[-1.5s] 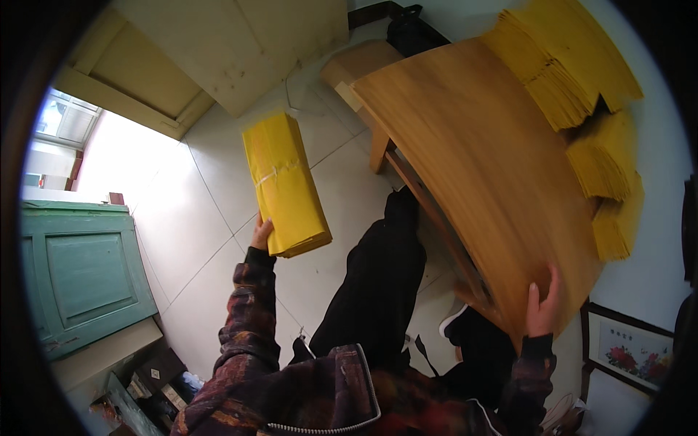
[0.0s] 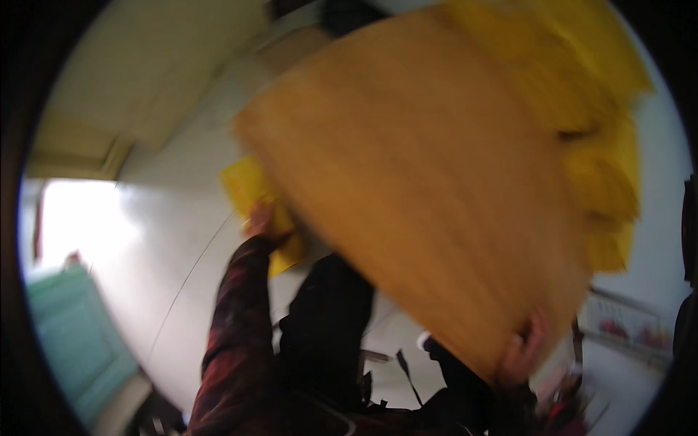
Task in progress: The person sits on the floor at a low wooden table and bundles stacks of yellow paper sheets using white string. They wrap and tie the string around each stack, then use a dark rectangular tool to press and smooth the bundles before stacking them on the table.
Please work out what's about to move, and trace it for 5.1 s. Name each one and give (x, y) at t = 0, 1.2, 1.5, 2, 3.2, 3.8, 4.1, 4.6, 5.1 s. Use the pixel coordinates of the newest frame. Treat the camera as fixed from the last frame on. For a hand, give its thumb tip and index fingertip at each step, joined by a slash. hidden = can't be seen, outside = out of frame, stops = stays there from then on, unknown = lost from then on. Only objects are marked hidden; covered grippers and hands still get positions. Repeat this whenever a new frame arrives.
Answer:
tall stack of folded yellow paper: (600, 174) (600, 174) (600, 174) (600, 174) (615, 145) (607, 178) (592, 276) (578, 355) (588, 349)
left hand: (290, 236)/(271, 204) (448, 265)/(473, 233) (448, 274)/(473, 238) (455, 279)/(479, 244) (551, 103)/(532, 119) (530, 153)/(511, 168) (493, 292)/(486, 279) (550, 271)/(530, 235) (604, 250)/(591, 243)
right hand: (516, 336)/(532, 313) (482, 321)/(509, 304) (476, 324)/(506, 304) (477, 323)/(505, 304) (578, 183)/(571, 168) (564, 232)/(555, 214) (530, 323)/(527, 303) (530, 364)/(535, 340) (605, 301)/(596, 253)

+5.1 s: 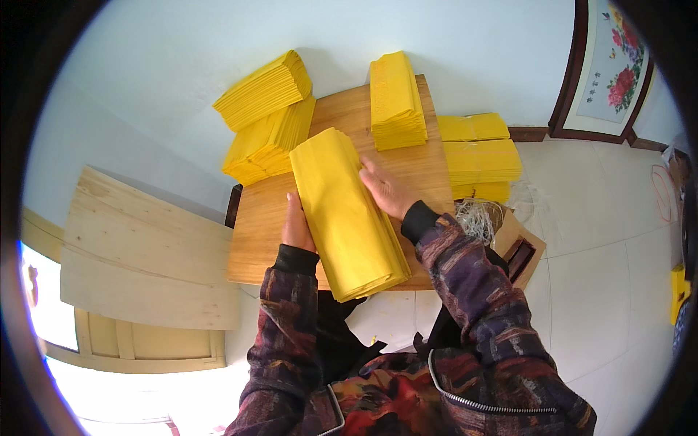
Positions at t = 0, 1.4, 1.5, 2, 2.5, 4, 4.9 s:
tall stack of folded yellow paper: (346, 213) (350, 225) (358, 225) (367, 214) (388, 205) (347, 200) (340, 218)
long dark red wooden stamp: (518, 259) (518, 259) (518, 259) (518, 259) (518, 259) (543, 257) (312, 212)
left hand: (291, 193)/(318, 182) (333, 212)/(324, 187) (352, 218)/(342, 186) (357, 237)/(348, 202) (358, 240)/(333, 208) (382, 239)/(355, 205) (317, 224)/(331, 208)
right hand: (362, 172)/(362, 158) (334, 208)/(332, 181) (326, 206)/(325, 181) (461, 188)/(458, 169) (511, 280)/(515, 280) (548, 264)/(545, 268) (321, 185)/(327, 159)

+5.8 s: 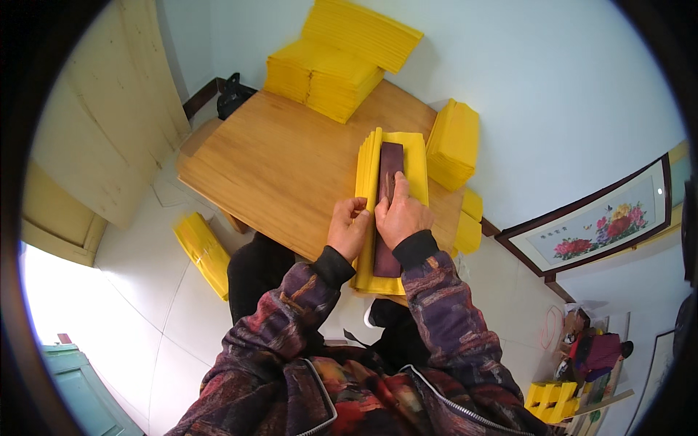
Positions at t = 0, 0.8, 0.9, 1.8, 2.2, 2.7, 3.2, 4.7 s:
long dark red wooden stamp: (389, 207) (396, 205) (406, 190) (495, 310) (494, 311) (493, 309) (495, 301) (399, 211)
folded yellow paper packet: hidden hidden hidden (400, 205) (405, 206) (404, 193) (268, 178) (275, 188)
left hand: (365, 213)/(364, 202) (388, 302)/(405, 279) (386, 300)/(403, 277) (369, 177)/(360, 179) (375, 177)/(369, 165) (362, 171)/(366, 155) (241, 173)/(245, 159) (364, 228)/(365, 218)
right hand: (386, 200)/(402, 175) (397, 179)/(411, 166) (418, 159)/(428, 153) (491, 290)/(482, 277) (491, 291)/(481, 275) (491, 293)/(484, 276) (497, 287)/(488, 270) (395, 201)/(407, 175)

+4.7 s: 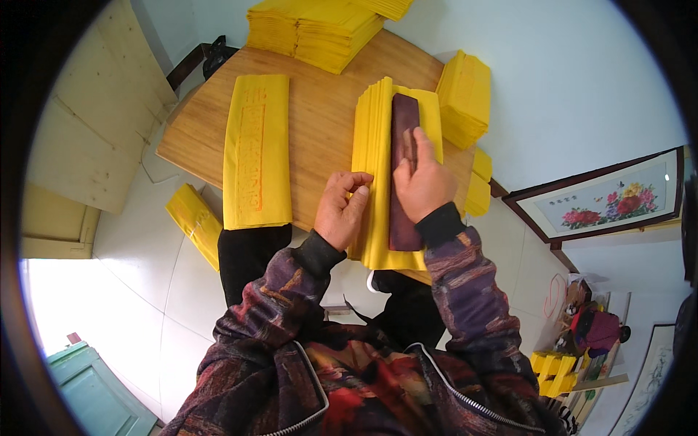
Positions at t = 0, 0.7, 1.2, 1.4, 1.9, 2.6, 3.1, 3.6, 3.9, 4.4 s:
long dark red wooden stamp: (406, 172) (396, 165) (507, 189) (500, 222) (478, 255) (481, 258) (486, 263) (485, 265) (488, 264) (509, 255)
folded yellow paper packet: hidden hidden (413, 174) (417, 178) (418, 174) (299, 142) (255, 148) stops
left hand: (364, 191)/(366, 180) (368, 175)/(359, 169) (365, 160)/(361, 166) (369, 151)/(363, 162) (387, 151)/(377, 135) (269, 133)/(272, 111) (237, 143)/(238, 132) (240, 142)/(233, 131) (224, 149)/(207, 134) (222, 176)/(205, 157)
right hand: (400, 160)/(414, 130) (395, 154)/(411, 124) (507, 189)/(506, 164) (489, 230)/(504, 201) (482, 258)/(480, 240) (475, 265)/(483, 251) (485, 269)/(487, 256) (483, 271)/(488, 256) (489, 269)/(491, 257) (510, 263)/(512, 247)

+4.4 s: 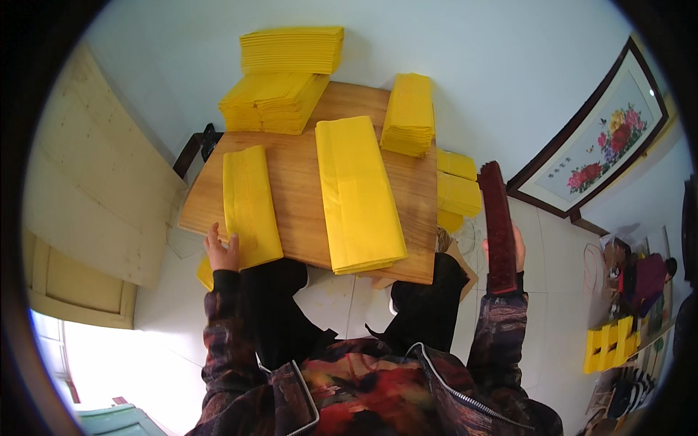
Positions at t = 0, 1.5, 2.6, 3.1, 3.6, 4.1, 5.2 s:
tall stack of folded yellow paper: (359, 194) (359, 194) (359, 194) (359, 194) (359, 194) (356, 197) (374, 201)
long dark red wooden stamp: (497, 228) (440, 300) (477, 182) (368, 169) (364, 176) (359, 190) (388, 158)
right hand: (500, 234)/(498, 219) (434, 299)/(441, 302) (499, 172)/(486, 158) (364, 150)/(374, 127) (359, 162)/(368, 138) (352, 181)/(363, 152) (396, 136)/(389, 146)

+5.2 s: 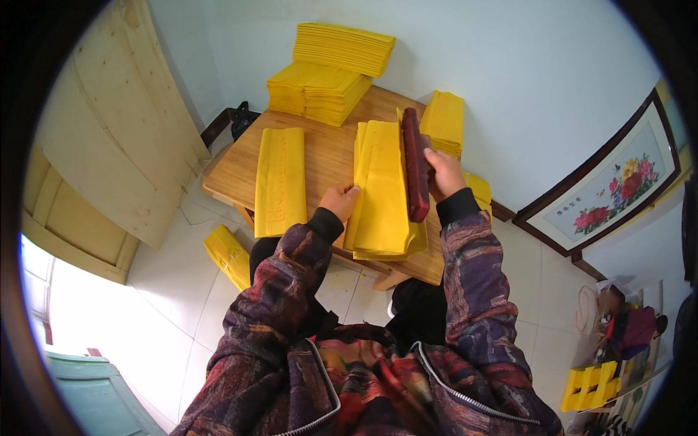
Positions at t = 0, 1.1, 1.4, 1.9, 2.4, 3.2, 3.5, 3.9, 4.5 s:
long dark red wooden stamp: (414, 165) (474, 211) (464, 209) (413, 168) (476, 225) (480, 243) (479, 243) (476, 244) (475, 247)
folded yellow paper packet: (383, 185) (384, 192) (385, 194) (378, 195) (381, 196) (281, 177) (281, 182) stops
left hand: (357, 190)/(361, 192) (360, 190)/(358, 178) (357, 191)/(357, 184) (360, 182)/(364, 188) (366, 196)/(369, 185) (270, 179)/(270, 164) (268, 182)/(269, 170) (264, 176)/(260, 164) (278, 170)/(270, 154)
right hand: (426, 147)/(418, 155) (479, 211)/(473, 201) (476, 209)/(468, 205) (424, 162)/(409, 155) (492, 222)/(478, 210) (499, 245)/(482, 232) (499, 243)/(479, 234) (496, 244)/(476, 236) (495, 247)/(477, 237)

